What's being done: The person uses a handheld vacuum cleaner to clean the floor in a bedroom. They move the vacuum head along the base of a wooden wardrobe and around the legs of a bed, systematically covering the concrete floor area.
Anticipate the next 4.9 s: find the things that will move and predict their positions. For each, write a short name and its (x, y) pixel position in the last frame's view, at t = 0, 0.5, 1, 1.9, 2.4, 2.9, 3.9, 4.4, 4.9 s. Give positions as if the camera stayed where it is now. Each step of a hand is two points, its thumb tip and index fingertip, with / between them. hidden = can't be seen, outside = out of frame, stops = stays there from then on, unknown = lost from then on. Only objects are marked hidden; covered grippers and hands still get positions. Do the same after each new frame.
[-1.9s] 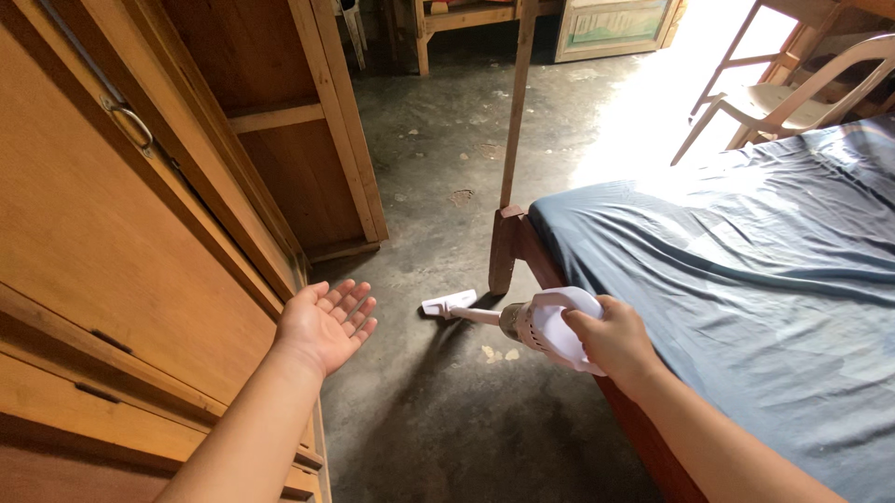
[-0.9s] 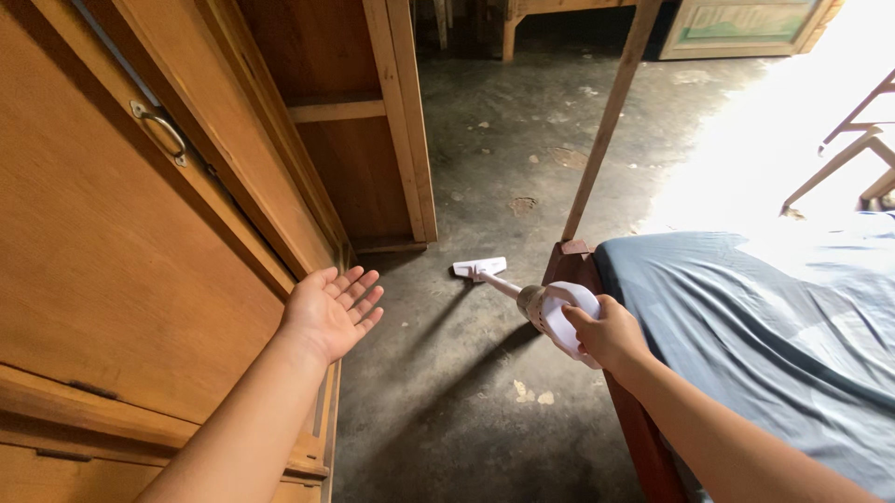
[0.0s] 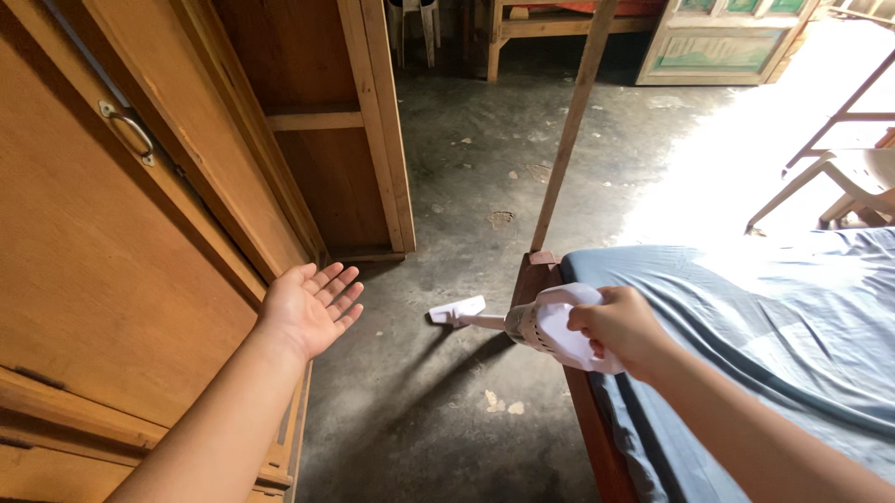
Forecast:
white handheld stick vacuum cleaner: (531, 323) (507, 311) (475, 294) (448, 310) (423, 298) (414, 305) (396, 289) (386, 282) (404, 304)
left hand: (313, 269)/(340, 265) (306, 262)/(332, 261) (276, 247)/(303, 246) (276, 258)/(295, 260) (257, 263)/(275, 266) (253, 262)/(273, 265) (226, 266)/(249, 266) (225, 265)/(250, 266) (242, 261)/(263, 262)
right hand: (569, 325)/(571, 315) (545, 315)/(544, 311) (495, 308)/(507, 306) (490, 307)/(500, 300) (442, 293)/(465, 309) (431, 311)/(439, 310) (429, 291)/(438, 291) (401, 280)/(426, 289) (443, 306)/(448, 304)

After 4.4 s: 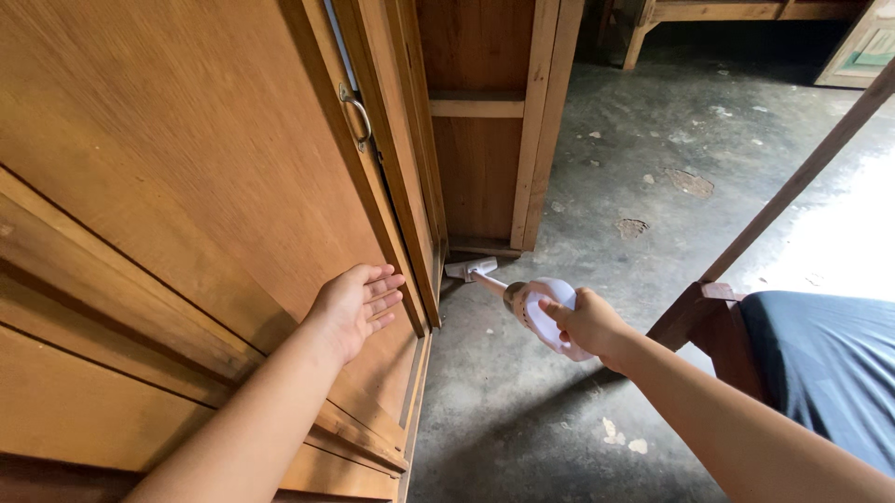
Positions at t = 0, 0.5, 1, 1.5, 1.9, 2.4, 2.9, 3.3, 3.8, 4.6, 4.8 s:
white handheld stick vacuum cleaner: (522, 300) (549, 330) (585, 344) (538, 327) (529, 318) (548, 329) (519, 316) (506, 304) (495, 295) (488, 301) (490, 308)
left hand: (375, 269)/(393, 270) (391, 267)/(407, 268) (401, 270)/(416, 272) (391, 266)/(408, 267) (386, 264)/(402, 265) (389, 265)/(405, 266) (389, 266)/(403, 268) (368, 267)/(384, 268) (372, 269)/(388, 271) stops
right hand: (542, 302)/(562, 312) (600, 340)/(598, 336) (666, 323)/(661, 327) (596, 325)/(602, 318) (576, 323)/(588, 315) (602, 325)/(619, 324) (541, 304)/(562, 320) (519, 309)/(534, 323) (501, 298)/(503, 301) (491, 303)/(489, 311) (493, 301)/(497, 320)

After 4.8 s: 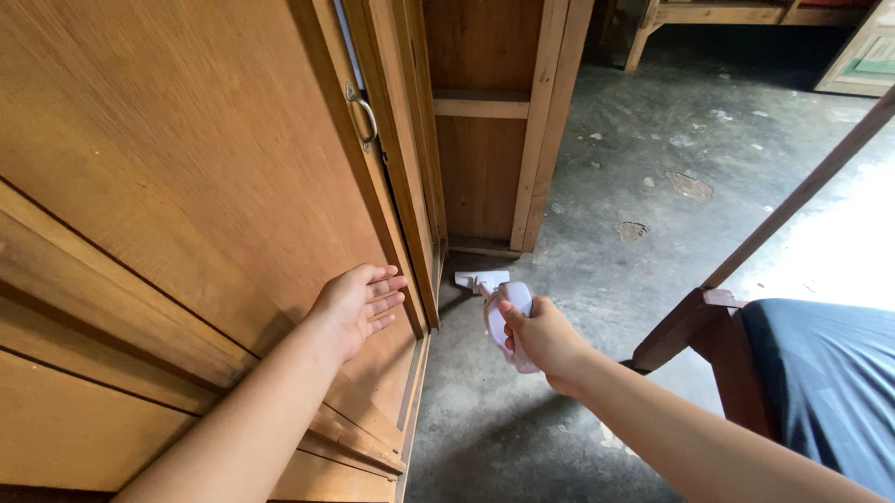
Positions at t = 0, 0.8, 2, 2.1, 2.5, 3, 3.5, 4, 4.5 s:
white handheld stick vacuum cleaner: (499, 309) (540, 323) (587, 349) (591, 350) (632, 350) (601, 351) (644, 350) (612, 353) (635, 358)
left hand: (378, 272)/(394, 272) (402, 269)/(420, 270) (435, 276)/(451, 279) (438, 274)/(453, 277) (453, 275)/(469, 276) (452, 279)/(468, 281) stops
right hand: (503, 302)/(506, 321) (560, 317)/(569, 331) (616, 366)/(623, 375) (624, 368)/(629, 377) (696, 328)/(696, 349) (642, 376)/(646, 381) (715, 333)/(716, 350) (653, 373)/(659, 382) (706, 361)/(712, 371)

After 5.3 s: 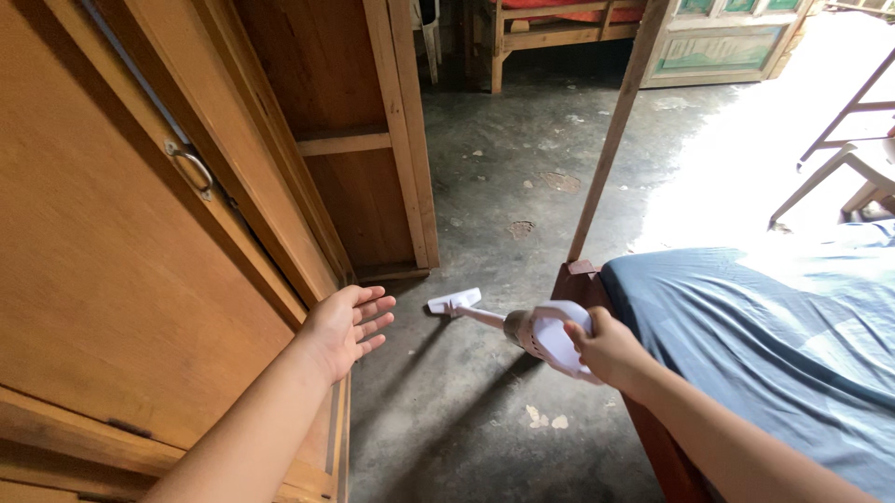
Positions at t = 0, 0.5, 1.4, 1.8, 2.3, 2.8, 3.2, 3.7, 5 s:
white handheld stick vacuum cleaner: (526, 328) (543, 331) (534, 333) (545, 339) (575, 362) (550, 336) (550, 332) (574, 354) (568, 332)
left hand: (365, 292)/(383, 292) (364, 290)/(381, 290) (368, 291)/(386, 291) (370, 290)/(387, 291) (383, 289)/(399, 289) (378, 292)/(395, 291) (371, 295)/(387, 293) (393, 292)/(407, 292) (377, 289)/(394, 289)
right hand: (565, 328)/(578, 333) (594, 323)/(603, 331) (582, 339)/(591, 339) (589, 349)/(607, 355) (639, 368)/(636, 368) (588, 341)/(597, 352) (575, 321)/(598, 359) (617, 335)/(641, 373) (600, 320)/(621, 355)

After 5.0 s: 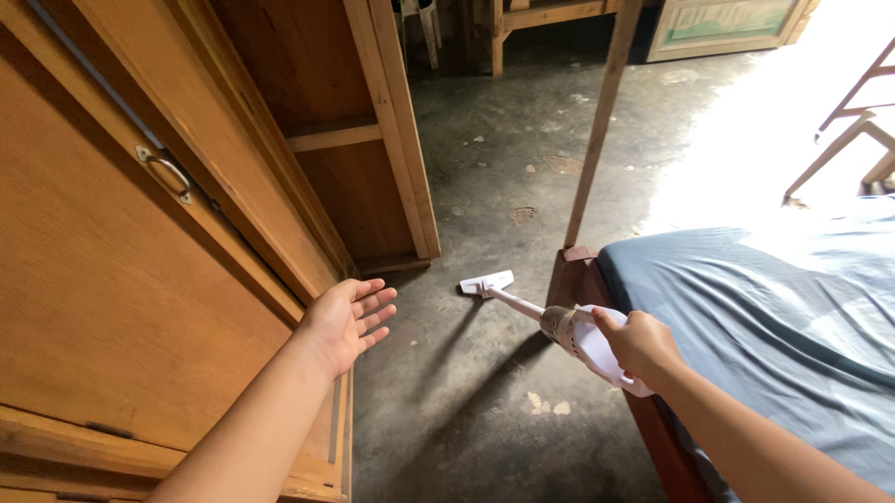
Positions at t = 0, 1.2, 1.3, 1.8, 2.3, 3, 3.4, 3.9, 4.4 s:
white handheld stick vacuum cleaner: (562, 324) (582, 327) (577, 321) (557, 285) (557, 275) (540, 238) (547, 227) (533, 219) (499, 208)
left hand: (365, 285)/(382, 285) (388, 273)/(403, 270) (383, 269)/(400, 266) (374, 228)/(391, 228) (366, 209)/(383, 211) (372, 194)/(386, 196) (377, 191)/(390, 193) (387, 176)/(401, 179) (374, 155)/(389, 160)
right hand: (593, 311)/(617, 346) (608, 307)/(629, 345) (600, 311)/(620, 337) (583, 294)/(592, 291) (600, 268)/(602, 265) (562, 246)/(570, 248) (574, 224)/(574, 227) (572, 206)/(573, 208) (516, 214)/(523, 216)

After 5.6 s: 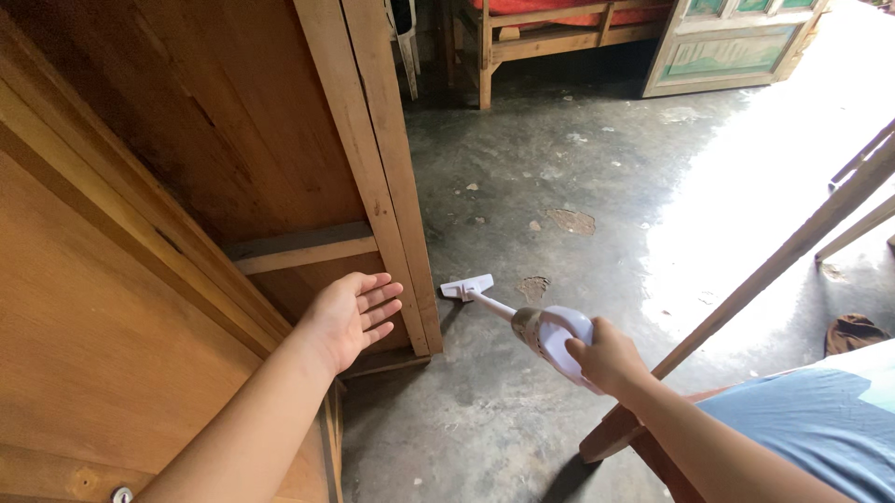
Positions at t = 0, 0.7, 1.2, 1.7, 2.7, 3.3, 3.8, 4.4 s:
white handheld stick vacuum cleaner: (533, 327) (593, 341) (572, 333) (568, 333) (587, 328) (607, 328) (600, 320) (567, 278)
left hand: (369, 279)/(388, 278) (403, 266)/(420, 266) (413, 273)/(428, 273) (422, 269)/(438, 268) (437, 257)/(450, 258) (453, 246)/(465, 246) (457, 233)/(469, 233) (444, 189)/(458, 193)
right hand: (568, 342)/(583, 331) (662, 324)/(675, 331) (619, 319)/(635, 322) (608, 353)/(623, 351) (629, 335)/(641, 333) (653, 321)/(671, 322) (640, 316)/(652, 321) (601, 280)/(622, 285)

